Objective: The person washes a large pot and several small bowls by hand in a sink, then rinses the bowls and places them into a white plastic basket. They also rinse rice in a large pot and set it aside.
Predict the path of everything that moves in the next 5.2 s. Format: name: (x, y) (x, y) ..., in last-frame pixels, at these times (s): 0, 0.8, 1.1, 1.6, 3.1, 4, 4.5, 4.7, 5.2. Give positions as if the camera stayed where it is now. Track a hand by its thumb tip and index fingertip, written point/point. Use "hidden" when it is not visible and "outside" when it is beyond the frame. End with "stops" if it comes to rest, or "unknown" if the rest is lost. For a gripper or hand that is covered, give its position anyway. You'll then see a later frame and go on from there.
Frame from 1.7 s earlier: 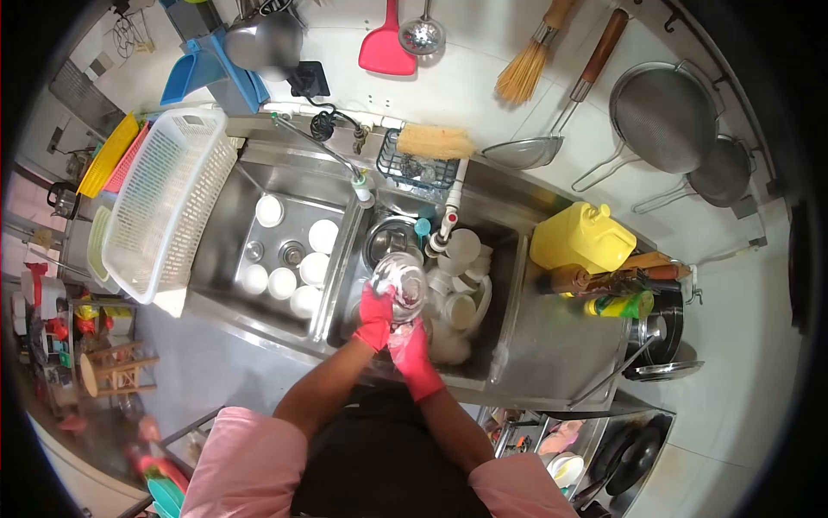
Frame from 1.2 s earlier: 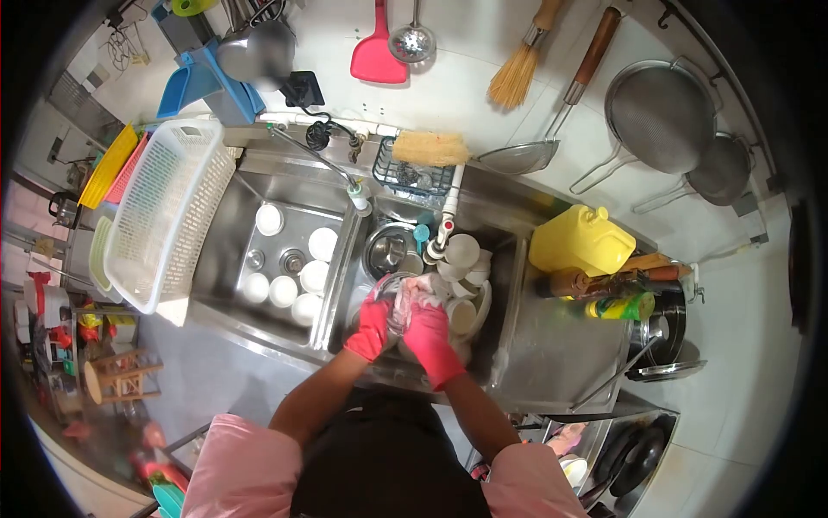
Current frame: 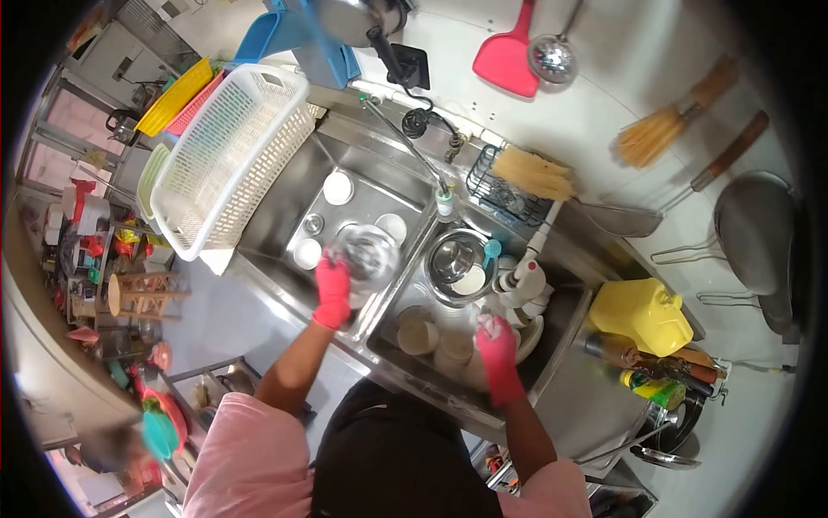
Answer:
small steel bowl: (364, 255) (374, 202) stops
small steel bowl: (453, 260) (453, 260) (453, 260) (456, 256) (467, 257) (472, 266) (476, 278) (473, 275) (456, 271)
pink and white dishcloth: (489, 324) (471, 340) (478, 347) (491, 369) (499, 366) (486, 361) (486, 364) (485, 368) (493, 361)
left hand: (344, 256)/(338, 242) (364, 210)/(361, 197) (464, 275)/(465, 249) (470, 270)/(475, 243) (460, 254)/(457, 252) (474, 261)/(473, 258) (481, 276)/(479, 267) (476, 267)/(468, 260) (457, 274)/(458, 273)
right hand: (478, 328)/(482, 321) (461, 339)/(472, 338) (473, 346)/(477, 343) (487, 366)/(488, 366) (497, 365)/(496, 360) (484, 361)/(488, 358) (483, 365)/(486, 359) (481, 369)/(485, 366) (492, 360)/(496, 354)

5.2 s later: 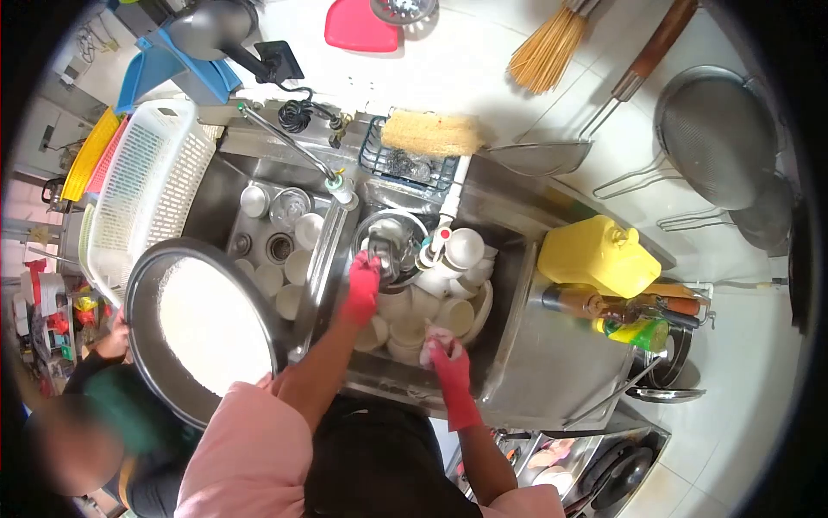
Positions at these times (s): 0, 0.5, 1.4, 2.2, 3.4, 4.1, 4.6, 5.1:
small steel bowl: (383, 256) (427, 332) (424, 351) (429, 354) (432, 341) (443, 345) (452, 339) (435, 321)
pink and white dishcloth: (437, 343) (444, 316) (438, 319) (431, 333) (466, 352) (476, 357) (462, 322) (454, 366)
left hand: (381, 260)/(383, 258) (428, 358)/(434, 357) (409, 341)/(406, 321) (416, 349)/(414, 332) (412, 332)/(405, 324) (425, 336)/(411, 320) (444, 356)/(445, 344) (422, 320)/(396, 315)
right hand: (435, 343)/(439, 335) (439, 325)/(449, 313) (422, 326)/(435, 317) (416, 348)/(420, 338) (452, 351)/(444, 337) (462, 355)/(461, 332) (469, 317)/(451, 309) (463, 337)/(449, 337)

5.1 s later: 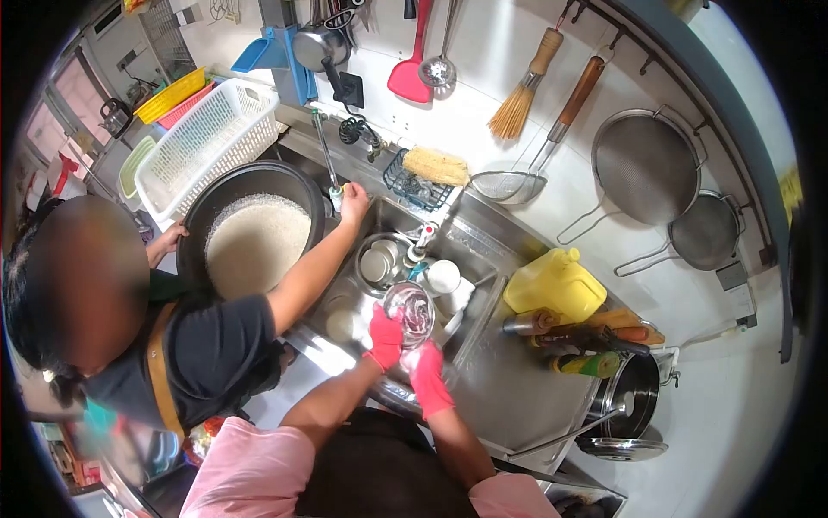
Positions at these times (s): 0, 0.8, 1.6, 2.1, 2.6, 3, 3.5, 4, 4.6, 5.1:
small steel bowl: (408, 311) (392, 312) (404, 331) (389, 327) (355, 317) (369, 320) (411, 328) (415, 343) (413, 340) (408, 341)
pink and white dishcloth: (414, 359) (429, 323) (421, 317) (433, 332) (405, 336) (429, 320) (444, 338) (458, 349) (454, 350) (452, 345)
left hand: (397, 306)/(377, 299) (386, 321)/(382, 316) (400, 342)/(391, 313) (379, 336)/(373, 317) (348, 329)/(332, 323) (361, 328)/(349, 319) (399, 337)/(396, 323) (400, 346)/(401, 334) (399, 343)/(401, 334) (399, 350)/(397, 339)
right hand: (427, 334)/(416, 332) (439, 318)/(437, 307) (407, 328)/(414, 317) (430, 322)/(427, 322) (416, 326)/(412, 321) (434, 313)/(433, 309) (429, 333)/(431, 339) (434, 348)/(437, 356) (431, 350)/(431, 355) (429, 344)/(429, 348)

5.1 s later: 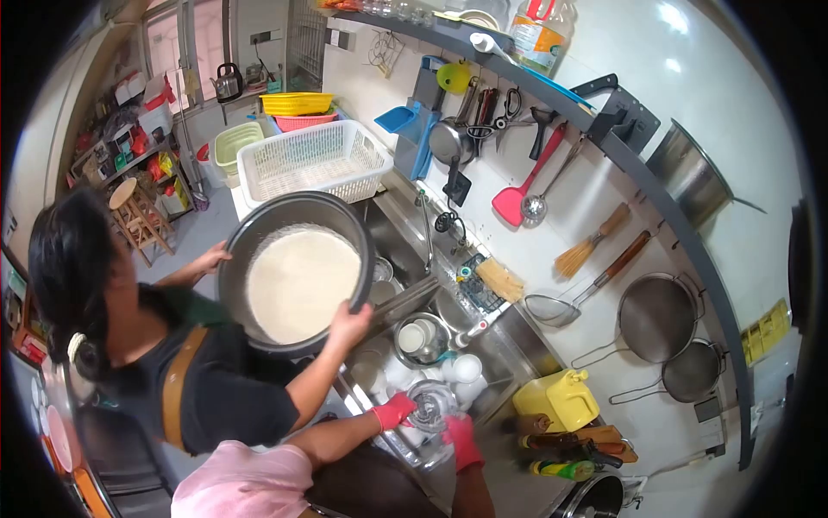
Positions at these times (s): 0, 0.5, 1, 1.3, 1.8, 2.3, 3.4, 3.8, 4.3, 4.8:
small steel bowl: (430, 407) (382, 340) (321, 272) (324, 264) (343, 271) (341, 272) (343, 255) stops
pink and white dishcloth: (452, 427) (423, 384) (408, 394) stops
long metal swivel faucet spout: (428, 231) (428, 231) (411, 221) (378, 203) (387, 208) stops
left hand: (420, 411)/(420, 402) (373, 350)/(370, 341) (316, 280)/(309, 273) (319, 268)/(316, 264) (339, 281)/(338, 280) (331, 286)/(331, 286) (334, 267)/(341, 263) (346, 252)/(352, 262) (335, 256)/(339, 266) (343, 254)/(346, 265)
right hand: (446, 415)/(444, 418) (436, 359)/(430, 360) (401, 256)/(401, 260) (351, 226)/(353, 230) (361, 262)/(355, 262) (362, 253)/(363, 254) (351, 255)/(359, 257) (349, 257)/(354, 257) (341, 256)/(348, 254) (338, 253)/(348, 250)

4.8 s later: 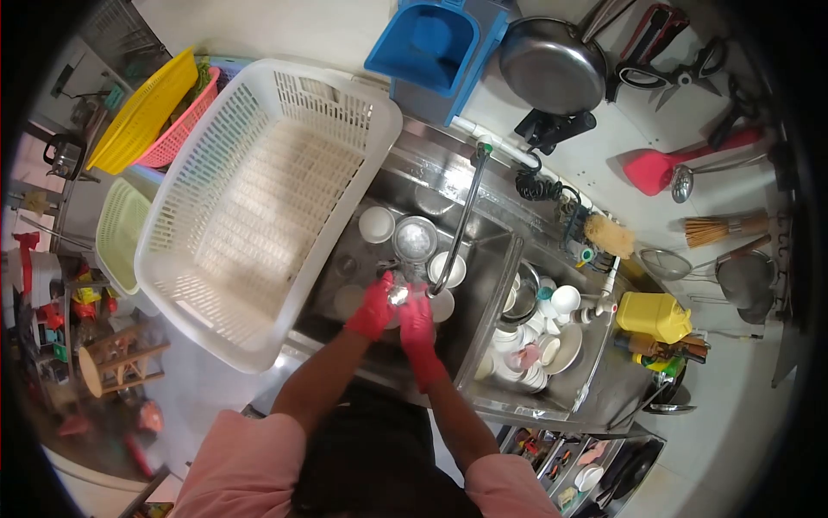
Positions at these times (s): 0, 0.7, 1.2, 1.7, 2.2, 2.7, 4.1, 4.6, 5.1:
small steel bowl: (400, 290) (401, 297) (390, 290) (387, 286) (401, 288) (414, 324) (550, 362) (485, 331) (503, 340)
left hand: (389, 274)/(401, 284) (419, 308)/(418, 303) (410, 315)/(411, 301) (398, 321)/(398, 297) (404, 318)/(403, 311) (410, 296)/(409, 307) (507, 325)/(503, 321) (480, 333)/(472, 321) (502, 342)/(491, 330)
right hand: (406, 305)/(412, 287) (420, 296)/(418, 297) (415, 295)/(400, 294) (406, 295)/(403, 286) (406, 291)/(418, 277) (427, 306)/(428, 294) (548, 387)/(548, 381) (593, 423)/(605, 426) (582, 354)/(601, 350)

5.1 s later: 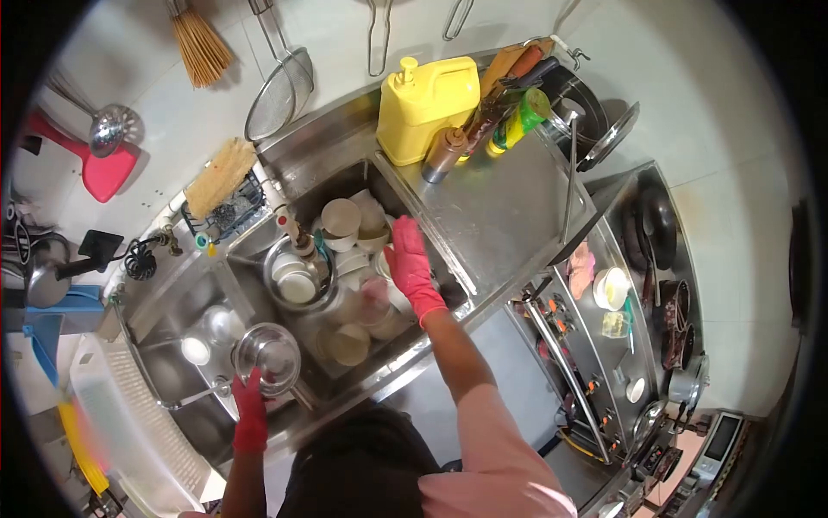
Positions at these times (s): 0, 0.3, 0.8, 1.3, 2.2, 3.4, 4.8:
small steel bowl: (267, 359) (250, 374) (252, 390) (229, 434) (228, 414) (232, 442) (246, 414)
left hand: (254, 370)/(251, 364) (239, 385)/(238, 380) (242, 402)/(241, 397) (224, 446)/(226, 442) (223, 428)/(220, 422) (231, 454)/(231, 452) (237, 426)/(233, 422)
right hand: (387, 249)/(399, 222) (488, 239)/(491, 234) (365, 239)/(368, 219) (201, 393)/(197, 381) (349, 314)/(358, 285) (263, 307)/(268, 298) (418, 210)/(441, 188)

